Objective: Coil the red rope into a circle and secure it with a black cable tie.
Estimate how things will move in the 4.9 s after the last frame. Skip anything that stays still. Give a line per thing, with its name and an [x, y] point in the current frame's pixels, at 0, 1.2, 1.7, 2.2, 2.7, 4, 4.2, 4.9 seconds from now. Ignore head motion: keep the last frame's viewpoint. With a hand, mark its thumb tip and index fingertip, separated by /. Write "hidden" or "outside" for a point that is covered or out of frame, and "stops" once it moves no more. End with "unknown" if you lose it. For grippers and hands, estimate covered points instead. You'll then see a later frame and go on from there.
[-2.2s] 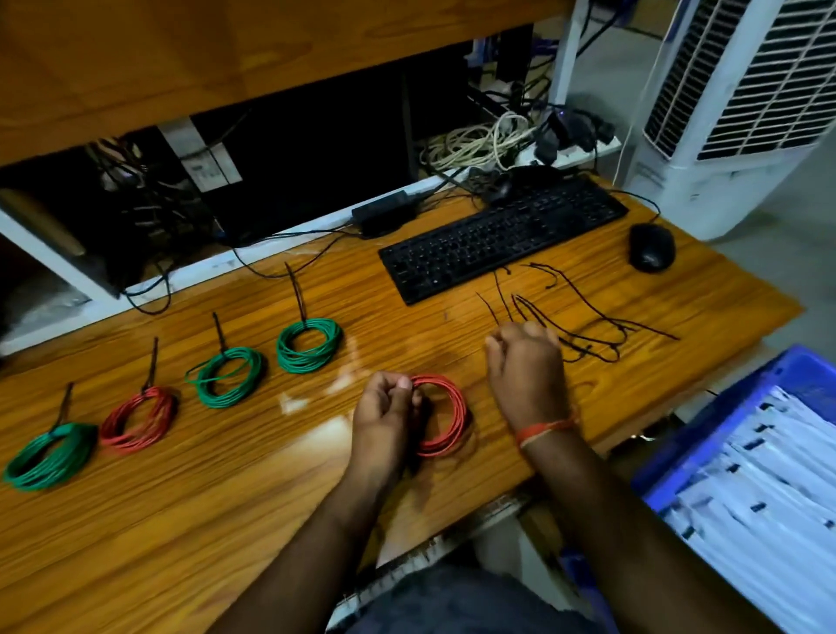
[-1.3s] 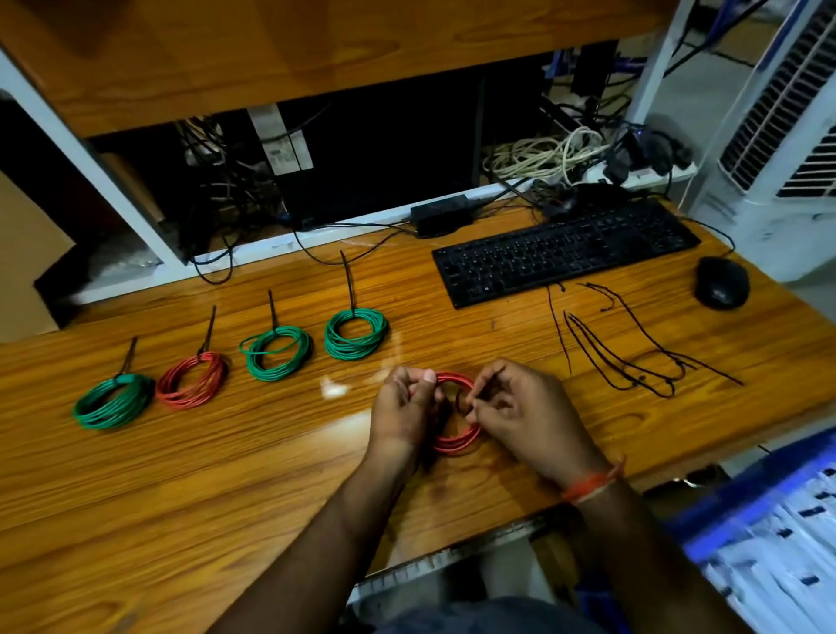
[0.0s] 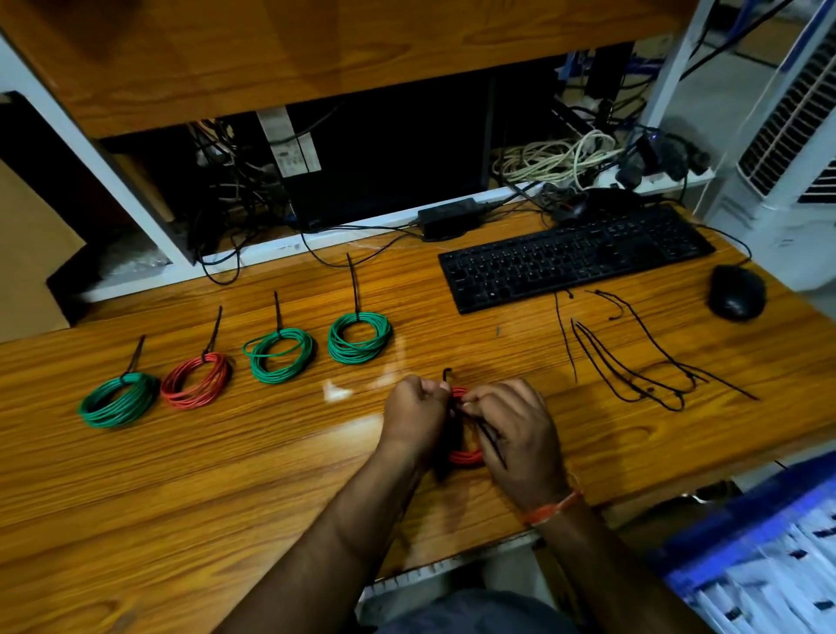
red rope coil: [460, 427] [461, 423] [460, 424] [462, 427] [463, 429] [472, 444] [472, 445] [466, 451]
black cable tie: [473, 417] [461, 369] [468, 381] [464, 377] [465, 378] [468, 388] [469, 390] [456, 387]
left hand: [442, 380]/[439, 393] [448, 371]/[453, 398] [453, 373]/[457, 392] [451, 374]/[454, 397] [455, 374]/[460, 398] [461, 391]/[461, 407] [462, 392]/[460, 409] [453, 398]/[461, 396]
right hand: [479, 414]/[470, 411] [471, 380]/[474, 340] [475, 387]/[473, 373] [471, 380]/[472, 370] [471, 379]/[474, 373] [467, 361]/[471, 381] [460, 371]/[472, 380] [449, 353]/[459, 367]

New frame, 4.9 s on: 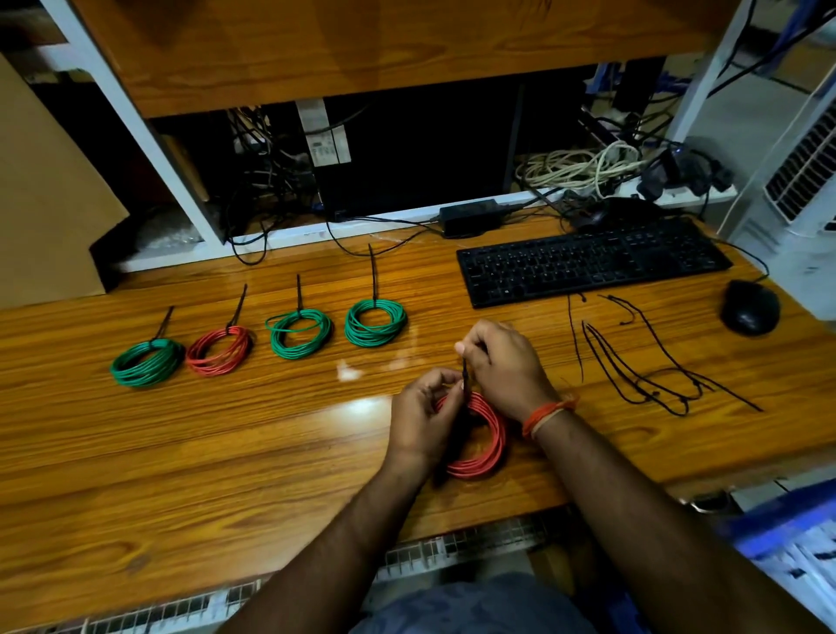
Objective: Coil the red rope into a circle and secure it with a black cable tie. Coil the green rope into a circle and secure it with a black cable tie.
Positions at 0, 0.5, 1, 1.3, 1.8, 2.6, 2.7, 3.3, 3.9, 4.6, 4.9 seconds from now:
red rope coil: [470, 435] [469, 446] [445, 425] [366, 413] [59, 385] [20, 374] [20, 374] hidden hidden hidden hidden
black cable tie: [465, 374] [478, 363] [444, 354] [352, 340] [25, 317] [43, 321] [43, 321] hidden hidden hidden hidden
left hand: [461, 385]/[469, 383] [468, 382]/[465, 409] [442, 379]/[452, 394] [362, 371]/[374, 392] [35, 349]/[64, 354] outside outside outside outside outside outside
right hand: [461, 341]/[469, 354] [499, 301]/[492, 314] [450, 261]/[450, 270] [369, 262]/[371, 265] [158, 378]/[153, 381] [39, 418]/[26, 422] outside outside outside outside outside

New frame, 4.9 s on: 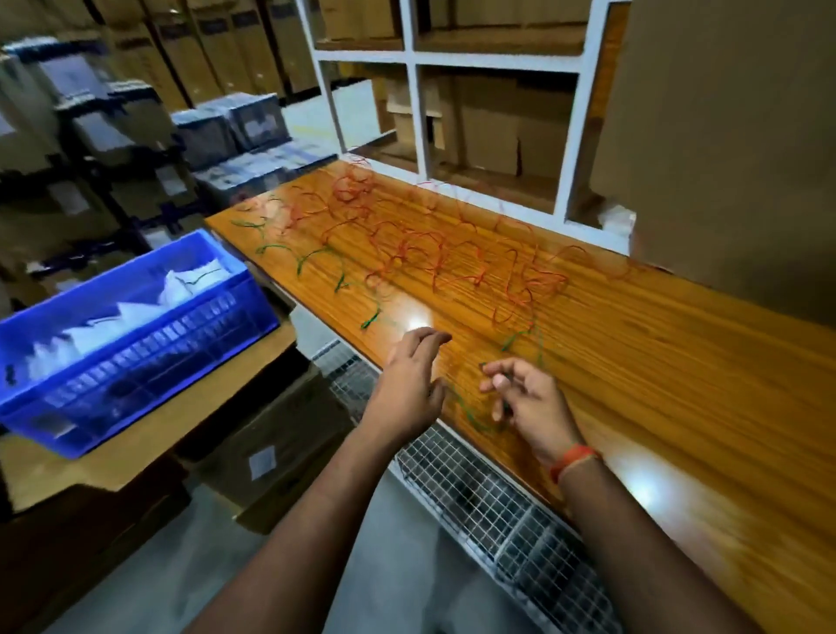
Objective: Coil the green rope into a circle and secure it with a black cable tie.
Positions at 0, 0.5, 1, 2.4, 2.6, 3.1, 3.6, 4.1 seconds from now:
green rope: [457, 399] [520, 413] [638, 469] [641, 437] [680, 453] [664, 439] [644, 422] [622, 410]
left hand: [437, 383]/[445, 341] [565, 405]/[560, 428] [721, 463]/[739, 513] [680, 360]/[710, 395] [737, 431]/[737, 465] [722, 436]/[720, 473] [685, 426]/[729, 450] [649, 431]/[668, 436]
right hand: [495, 378]/[486, 375] [715, 438]/[719, 431] outside [748, 526]/[743, 526] [787, 507]/[779, 506] [805, 513]/[775, 493] [711, 527]/[731, 508] [829, 565]/[810, 534]

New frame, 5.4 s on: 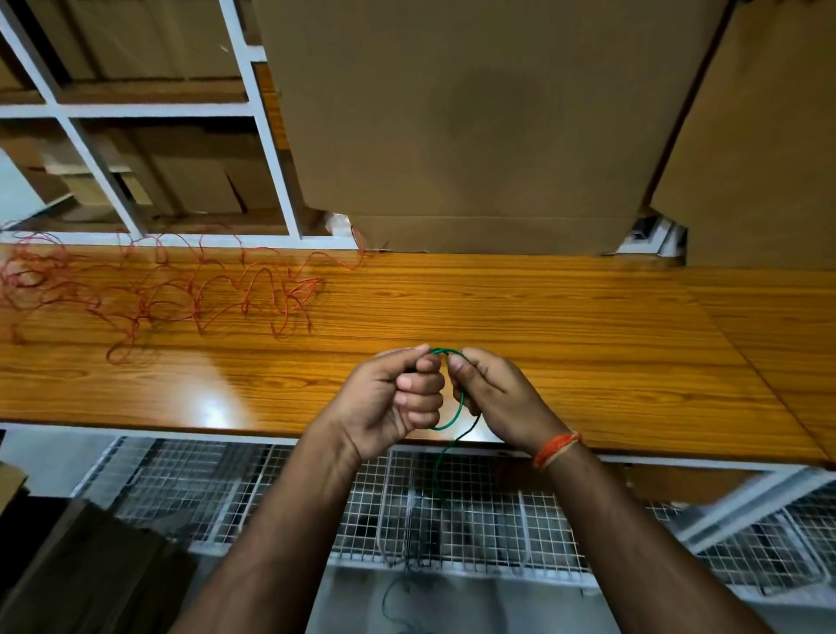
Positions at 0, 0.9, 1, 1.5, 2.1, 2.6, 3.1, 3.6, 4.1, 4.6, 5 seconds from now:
green rope: [440, 388] [604, 364] [609, 362] [520, 314] [495, 342] [453, 367] [453, 356] [489, 338] [572, 352] [582, 349] [574, 367]
left hand: [433, 349]/[426, 367] [586, 331]/[601, 345] [594, 326]/[611, 342] [498, 287]/[514, 289] [489, 315]/[500, 338] [436, 332]/[453, 358] [436, 330]/[434, 337] [463, 303]/[483, 311] [559, 315]/[572, 351] [559, 309]/[571, 340] [545, 325]/[585, 352]
right hand: [448, 359]/[453, 387] [603, 326]/[608, 349] [610, 325]/[614, 348] [585, 389]/[588, 390] [508, 318]/[512, 302] [474, 335]/[475, 368] [490, 378]/[494, 375] [547, 381]/[538, 372] [581, 330]/[580, 313] [609, 324]/[584, 347] [597, 321]/[594, 358]

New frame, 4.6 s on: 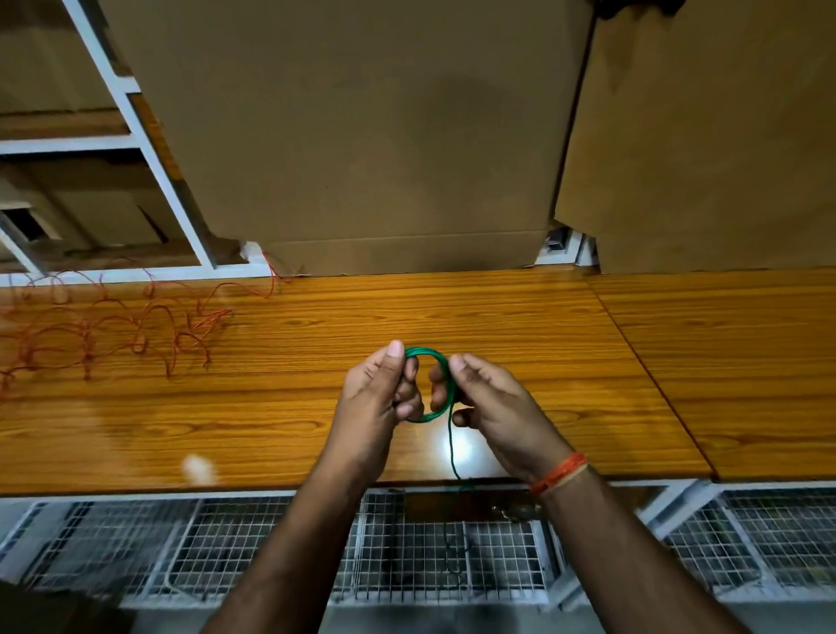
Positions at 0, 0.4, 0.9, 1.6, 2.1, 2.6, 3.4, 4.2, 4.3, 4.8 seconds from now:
green rope: [427, 384] [420, 403] [378, 394] [400, 402] [372, 438] [334, 437] [373, 441] outside [797, 625] outside
left hand: [402, 343]/[413, 376] [393, 360]/[425, 388] [355, 363]/[351, 377] [388, 376]/[402, 403] [353, 394]/[361, 431] [309, 402]/[318, 423] [337, 406]/[344, 428] [729, 569]/[751, 633] [762, 552]/[794, 619] outside
right hand: [453, 356]/[434, 381] [445, 353]/[444, 391] [434, 419]/[435, 414] [396, 405]/[387, 385] [386, 412]/[385, 422] [393, 492]/[378, 506] [502, 559]/[491, 554] [788, 592]/[766, 568] outside/[781, 561] outside

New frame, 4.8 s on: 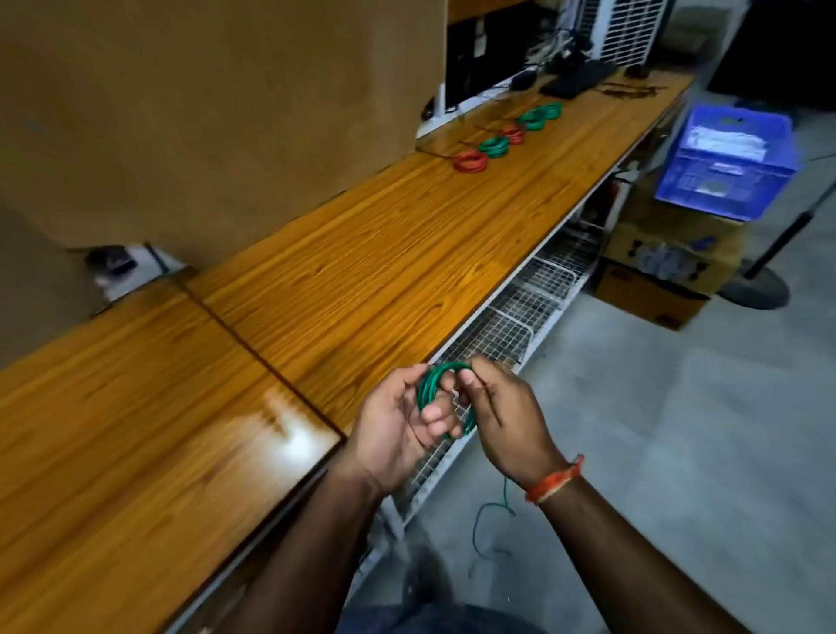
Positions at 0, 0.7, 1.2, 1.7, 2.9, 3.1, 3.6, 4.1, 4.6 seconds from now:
green rope: [447, 396] [524, 279] [609, 218] [634, 183] [596, 117] [603, 117] [596, 120] [540, 119] [555, 116]
left hand: [428, 367]/[448, 393] [501, 252]/[516, 260] [590, 200]/[605, 218] [622, 173]/[629, 196] [585, 110]/[607, 105] [590, 109]/[603, 108] [578, 111]/[593, 111] [525, 112]/[542, 104] [537, 105]/[546, 115]
right hand: [463, 371]/[459, 393] [577, 324]/[579, 322] [629, 238]/[624, 235] [638, 177]/[642, 169] [592, 91]/[590, 122] [589, 97]/[602, 114] [589, 99]/[592, 119] [579, 145]/[576, 138] [581, 117]/[575, 119]

